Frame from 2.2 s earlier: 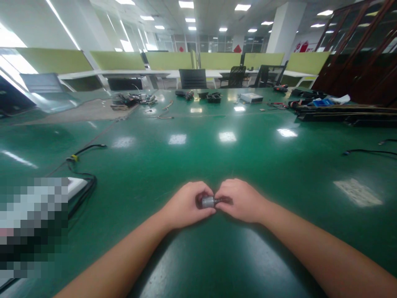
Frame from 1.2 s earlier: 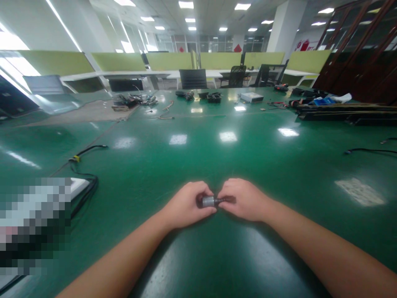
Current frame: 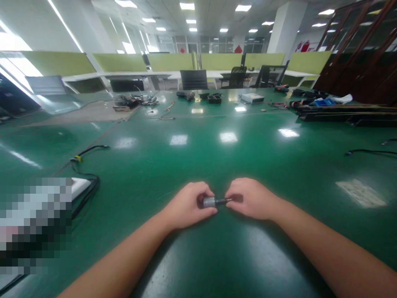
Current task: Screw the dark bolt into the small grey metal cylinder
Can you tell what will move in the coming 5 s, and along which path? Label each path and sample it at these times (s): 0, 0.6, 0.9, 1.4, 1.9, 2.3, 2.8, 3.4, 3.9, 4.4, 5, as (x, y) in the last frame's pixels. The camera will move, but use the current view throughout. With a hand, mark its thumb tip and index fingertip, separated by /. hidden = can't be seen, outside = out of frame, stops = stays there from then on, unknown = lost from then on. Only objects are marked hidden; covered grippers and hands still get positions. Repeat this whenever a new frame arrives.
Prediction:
small dark metal nut: (226, 200) (232, 198) (236, 197) (218, 199) (218, 200) (218, 200) (219, 201) (223, 201) (227, 200) (233, 199) (217, 201)
right hand: (228, 204)/(227, 203) (233, 202)/(232, 201) (237, 201)/(236, 200) (219, 204)/(218, 202) (219, 205)/(219, 203) (220, 206)/(219, 204) (221, 206)/(221, 204) (225, 205)/(224, 203) (229, 204)/(229, 203) (234, 204)/(234, 202) (221, 205)/(221, 202)

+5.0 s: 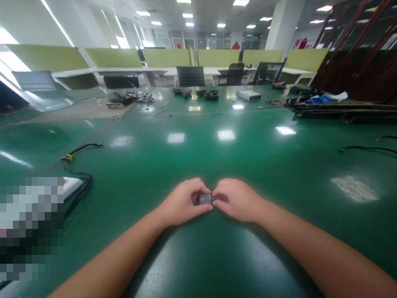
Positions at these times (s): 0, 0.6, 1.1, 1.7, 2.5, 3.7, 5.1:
small dark metal nut: (213, 199) (213, 198) (213, 199) (216, 199) (223, 199) (213, 197) (216, 198)

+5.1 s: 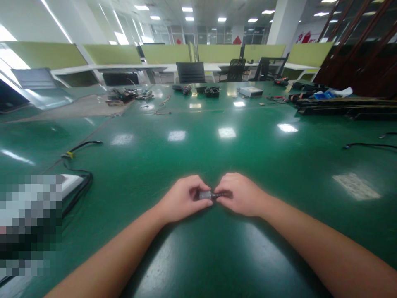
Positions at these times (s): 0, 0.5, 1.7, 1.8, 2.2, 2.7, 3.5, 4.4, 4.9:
small dark metal nut: (216, 195) (219, 195) (229, 194) (233, 193) (231, 193) (214, 194) (215, 196) (217, 196) (220, 196)
right hand: (218, 199)/(216, 198) (221, 200)/(219, 198) (231, 197)/(228, 196) (233, 196)/(231, 195) (232, 197)/(229, 195) (214, 198)/(212, 197) (218, 200)/(215, 199) (219, 200)/(217, 199) (222, 201)/(220, 199)

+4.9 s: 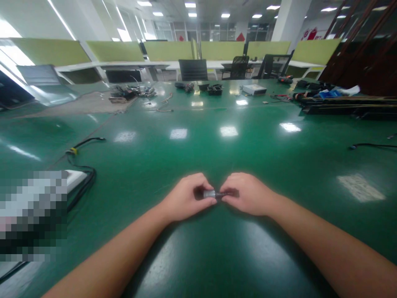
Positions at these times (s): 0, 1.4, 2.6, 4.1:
small dark metal nut: (222, 195) (237, 192) (218, 195) (225, 195)
right hand: (224, 199)/(222, 197) (239, 196)/(237, 195) (220, 199)/(218, 198) (228, 199)/(227, 198)

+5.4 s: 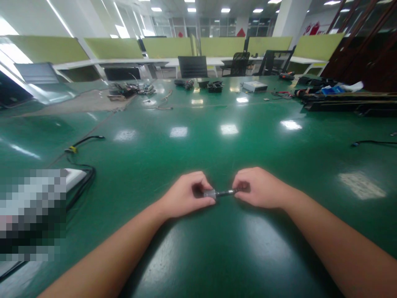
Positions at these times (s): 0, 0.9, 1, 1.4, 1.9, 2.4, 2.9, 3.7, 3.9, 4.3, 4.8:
small dark metal nut: (235, 191) (218, 191) (219, 192) (219, 192) (219, 193) (220, 195) (221, 195) (224, 194) (225, 194) (231, 193) (241, 190)
right hand: (238, 195)/(236, 193) (219, 197)/(218, 195) (220, 198)/(219, 196) (222, 196)/(219, 195) (221, 198)/(220, 196) (222, 199)/(220, 198) (223, 199)/(222, 198) (226, 199)/(225, 198) (227, 199)/(226, 198) (233, 197)/(231, 196) (245, 194)/(243, 192)

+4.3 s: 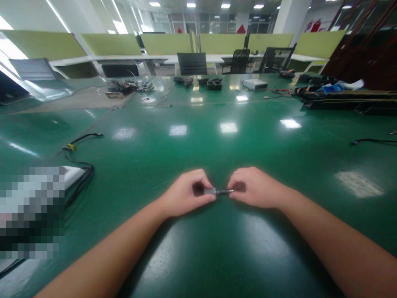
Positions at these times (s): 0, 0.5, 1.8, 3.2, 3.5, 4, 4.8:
small dark metal nut: (230, 191) (240, 188) (217, 189) (220, 192) (221, 191) (225, 191) (236, 189)
right hand: (232, 195)/(230, 194) (244, 192)/(242, 190) (221, 194)/(217, 191) (224, 196)/(221, 195) (225, 195)/(223, 195) (229, 195)/(227, 193) (240, 192)/(237, 191)

